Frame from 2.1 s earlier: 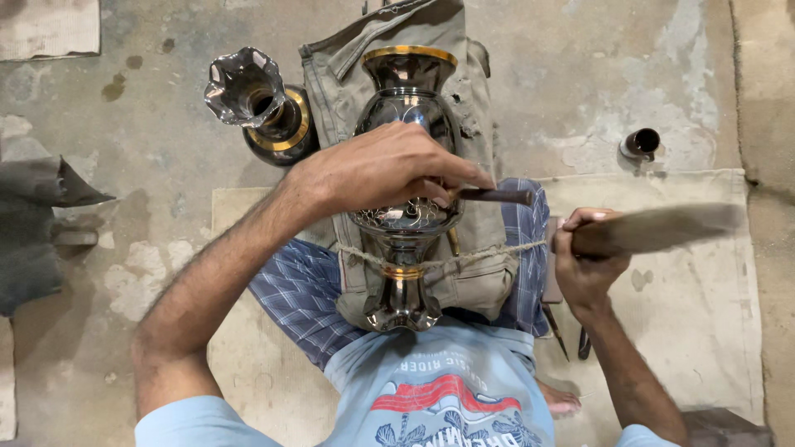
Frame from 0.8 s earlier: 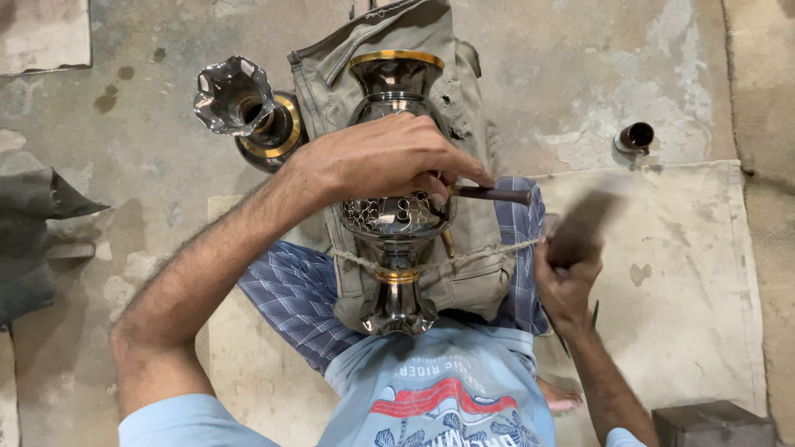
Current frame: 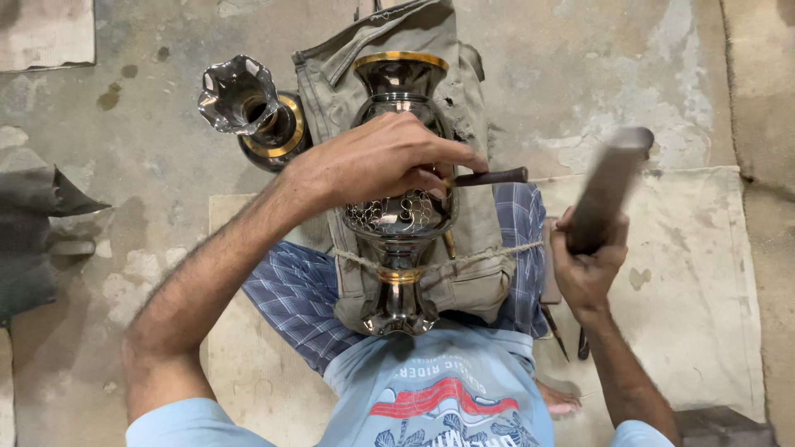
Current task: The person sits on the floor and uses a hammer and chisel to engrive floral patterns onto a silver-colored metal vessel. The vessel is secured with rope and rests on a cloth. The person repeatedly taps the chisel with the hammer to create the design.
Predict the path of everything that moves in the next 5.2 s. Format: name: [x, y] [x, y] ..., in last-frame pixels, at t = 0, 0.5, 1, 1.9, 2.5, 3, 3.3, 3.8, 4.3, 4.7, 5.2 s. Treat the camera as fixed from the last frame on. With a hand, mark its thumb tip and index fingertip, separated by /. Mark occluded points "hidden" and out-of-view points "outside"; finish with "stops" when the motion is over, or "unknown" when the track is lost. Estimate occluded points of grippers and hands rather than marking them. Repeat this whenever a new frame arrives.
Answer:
dark metal chisel: [487, 178] [482, 155] [461, 122] [441, 111] [491, 153] [496, 168] [496, 164] [495, 174] [494, 172] [495, 166] [485, 150]
wooden mallet stick: [606, 192] [642, 126] [605, 69] [600, 31] [570, 125] [579, 190] [527, 191] [603, 188] [577, 172] [618, 165] [570, 137]
left hand: [447, 194]/[487, 162] [446, 180]/[477, 141] [439, 168]/[451, 118] [439, 165]/[434, 113] [451, 183]/[482, 140] [454, 190]/[490, 156] [455, 187]/[496, 148] [456, 192]/[493, 157] [457, 195]/[494, 155] [457, 188]/[487, 150] [447, 180]/[478, 132]
right hand: [558, 221]/[590, 196] [582, 194]/[616, 139] [603, 136]/[623, 73] [593, 84]/[589, 18] [608, 173]/[627, 125] [583, 212]/[605, 179] [546, 240]/[556, 188] [584, 222]/[616, 184] [590, 208]/[631, 171] [589, 201]/[618, 167] [611, 169]/[630, 128]

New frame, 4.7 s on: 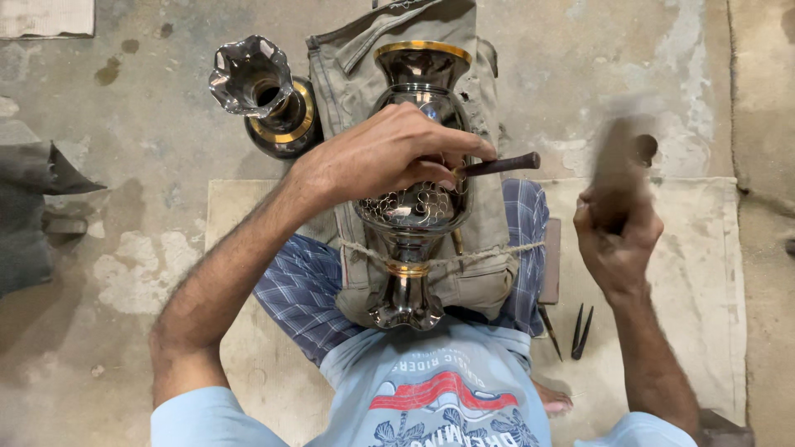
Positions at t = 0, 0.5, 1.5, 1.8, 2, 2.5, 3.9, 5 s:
dark metal chisel: [498, 165] [489, 149] [435, 99] [418, 102] [407, 107] [428, 106] [491, 190] [480, 128]
wooden mallet stick: [616, 171] [571, 141] [542, 34] [492, 25] [473, 33] [492, 37] [577, 205] [644, 88]
left hand: [459, 186]/[491, 150] [450, 177]/[483, 131] [441, 153]/[431, 100] [436, 150]/[414, 105] [433, 148]/[405, 108] [440, 153]/[422, 104] [449, 197]/[491, 162] [450, 172]/[482, 112]
right hand: [586, 206]/[616, 174] [609, 175]/[631, 135] [630, 65]/[600, 2] [608, 43]/outside [589, 37]/[588, 2] [597, 60]/outside [613, 193]/[626, 178] [636, 154]/[653, 112]

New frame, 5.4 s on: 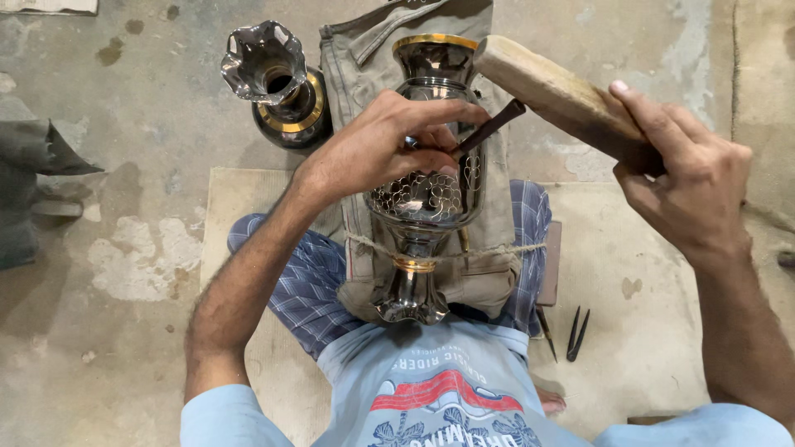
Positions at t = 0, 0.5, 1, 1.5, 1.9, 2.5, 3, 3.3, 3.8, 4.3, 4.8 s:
dark metal chisel: [488, 128] [479, 125] [459, 108] [420, 105] [389, 115] [389, 119] [429, 112] [460, 112] [496, 156] [484, 129] [470, 110]
wooden mallet stick: [569, 104] [565, 100] [547, 59] [491, 34] [459, 35] [414, 37] [488, 48] [524, 60] [610, 131] [592, 143] [565, 117]
left hand: [452, 170]/[486, 111] [450, 167]/[476, 108] [444, 157]/[452, 95] [432, 151]/[413, 93] [422, 150]/[390, 109] [429, 153]/[390, 114] [439, 156]/[422, 103] [449, 162]/[451, 107] [458, 186]/[494, 140] [451, 171]/[478, 119] [448, 158]/[464, 101]
right hand: [625, 154]/[629, 96] [625, 145]/[623, 82] [634, 98]/[607, 30] [608, 45]/[577, 1] unknown

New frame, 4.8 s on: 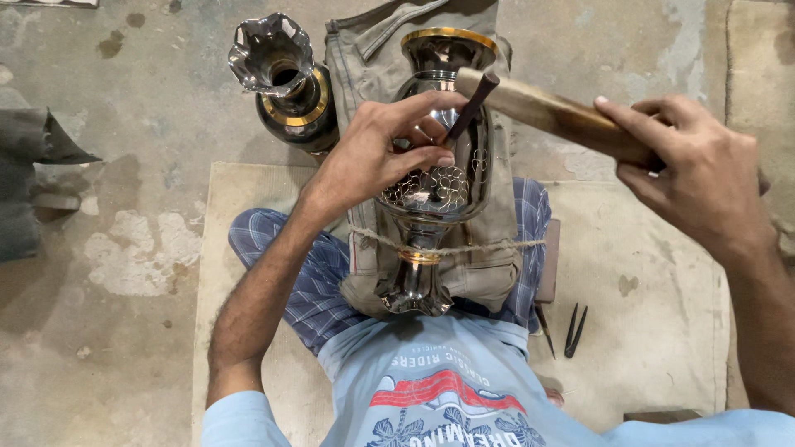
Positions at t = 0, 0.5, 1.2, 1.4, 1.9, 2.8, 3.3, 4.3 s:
dark metal chisel: [470, 110] [473, 113] [450, 103] [438, 100] [401, 110] [391, 141] [407, 120] [495, 148]
wooden mallet stick: [562, 119] [596, 75] [632, 29] [636, 12] [555, 34] [412, 72] [459, 46] [569, 123]
left hand: [447, 158]/[463, 101] [451, 159]/[466, 102] [445, 152]/[445, 95] [442, 150]/[432, 93] [433, 146]/[407, 107] [428, 158]/[387, 128] [436, 154]/[410, 118] [459, 185]/[491, 135]
right hand: [622, 166]/[607, 105] [641, 143]/[634, 66] [634, 71]/[629, 7] [621, 42]/outside [585, 4]/[607, 2] [524, 38]/[486, 13] [584, 49]/[554, 18] [643, 161]/[641, 111]

